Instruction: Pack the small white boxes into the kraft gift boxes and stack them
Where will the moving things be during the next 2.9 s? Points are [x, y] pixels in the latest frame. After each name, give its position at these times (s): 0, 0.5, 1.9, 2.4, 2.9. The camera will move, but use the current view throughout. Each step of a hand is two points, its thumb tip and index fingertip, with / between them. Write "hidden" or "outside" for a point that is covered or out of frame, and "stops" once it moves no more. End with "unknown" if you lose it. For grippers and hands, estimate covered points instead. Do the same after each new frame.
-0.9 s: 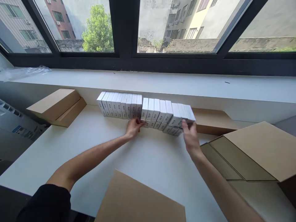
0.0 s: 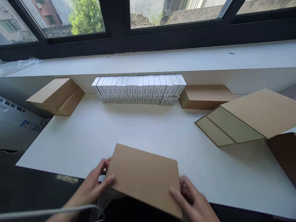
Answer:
kraft gift box: [144, 178] [138, 149] [118, 121] [42, 76] [47, 80]
left hand: [114, 177]/[112, 171] [106, 127]/[117, 132] [117, 132]/[121, 110] [50, 72]/[44, 63] [26, 85]/[42, 89]

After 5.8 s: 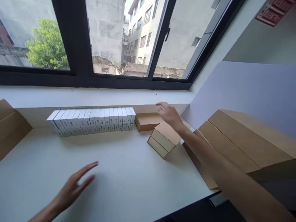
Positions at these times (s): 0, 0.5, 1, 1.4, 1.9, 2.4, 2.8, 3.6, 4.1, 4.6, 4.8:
kraft gift box: [148, 121] [152, 119] [161, 81] [96, 176] [92, 196] [101, 173] [104, 172] [104, 172] [104, 167] [101, 172] [101, 174]
small white box: [133, 115] [133, 115] [133, 115] [133, 115] [133, 115] [133, 115] [131, 111] [134, 107] [92, 188] [80, 193] [80, 193]
left hand: [91, 173]/[96, 161] [148, 120]/[143, 118] [145, 92]/[140, 82] [50, 205]/[64, 190] [65, 191]/[72, 178] [81, 170]/[86, 160] [89, 139]/[90, 139] stops

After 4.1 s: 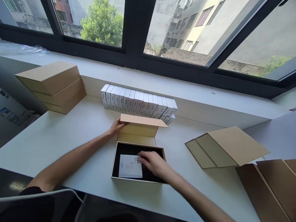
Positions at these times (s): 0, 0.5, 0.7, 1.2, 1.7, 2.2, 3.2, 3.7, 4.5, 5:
kraft gift box: [140, 153] [138, 156] [137, 158] [137, 158] [136, 158] [137, 153] [136, 157] [137, 162] [135, 160] [137, 159]
small white box: [130, 166] [123, 168] stops
small white box: [171, 119] [171, 119] [172, 120] [172, 120] [195, 127] [150, 165] [143, 174] [148, 178] [148, 178] hidden
small white box: [173, 107] [173, 107] [173, 107] [173, 107] [173, 107] [173, 107] [173, 107] [175, 107] [189, 121] [150, 175]
right hand: [138, 159]/[134, 158] [179, 114]/[180, 114] [172, 118]/[176, 115] [172, 119]/[173, 115] [195, 135]/[204, 132] [165, 193]/[155, 177] [135, 164]/[137, 166] [174, 109]/[182, 101] [201, 123]/[200, 121] [157, 161]/[155, 162]

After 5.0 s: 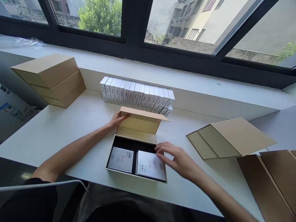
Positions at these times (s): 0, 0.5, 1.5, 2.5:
small white box: [169, 111] [169, 111] [174, 131] [123, 152]
right hand: [157, 152]/[156, 154] [143, 176]/[142, 165] [184, 142]/[187, 129] [114, 162]/[115, 144]

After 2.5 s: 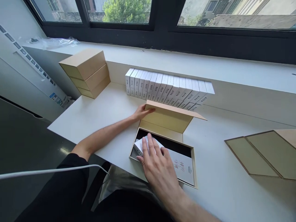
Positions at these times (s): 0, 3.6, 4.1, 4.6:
kraft gift box: [164, 149] [76, 52] stops
kraft gift box: [277, 151] [277, 151] [287, 154] [217, 149]
kraft gift box: [250, 157] [250, 157] [249, 163] [211, 169]
left hand: [155, 110]/[153, 109] [105, 80]/[107, 67] [171, 167]/[162, 169] [218, 158]/[205, 133]
right hand: [138, 156]/[139, 139] [227, 175]/[213, 169] outside outside

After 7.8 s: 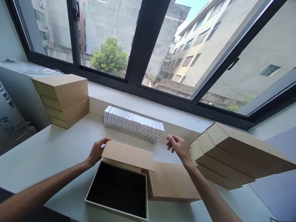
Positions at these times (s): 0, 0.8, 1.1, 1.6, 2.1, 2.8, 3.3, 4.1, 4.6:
kraft gift box: [121, 182] [125, 167] [125, 165] [124, 165] [125, 168] [123, 168] [124, 167] [125, 167] [127, 169]
small white box: [161, 129] [166, 143] [131, 175] [133, 178] [133, 180] [133, 180] [133, 180] hidden hidden
small white box: [155, 140] [155, 140] [155, 140] [155, 140] [156, 138] [177, 147] [134, 171] [133, 179] [136, 177]
left hand: [110, 147]/[112, 144] [116, 141]/[115, 136] [113, 141]/[114, 135] [115, 142]/[115, 136] stops
right hand: [166, 135]/[165, 140] [175, 142]/[175, 139] [137, 164]/[135, 167] [125, 181]/[123, 177] [155, 137]/[157, 135] [185, 161]/[183, 157] [151, 196]/[142, 192] [124, 185]/[124, 182] [157, 158]/[153, 160]

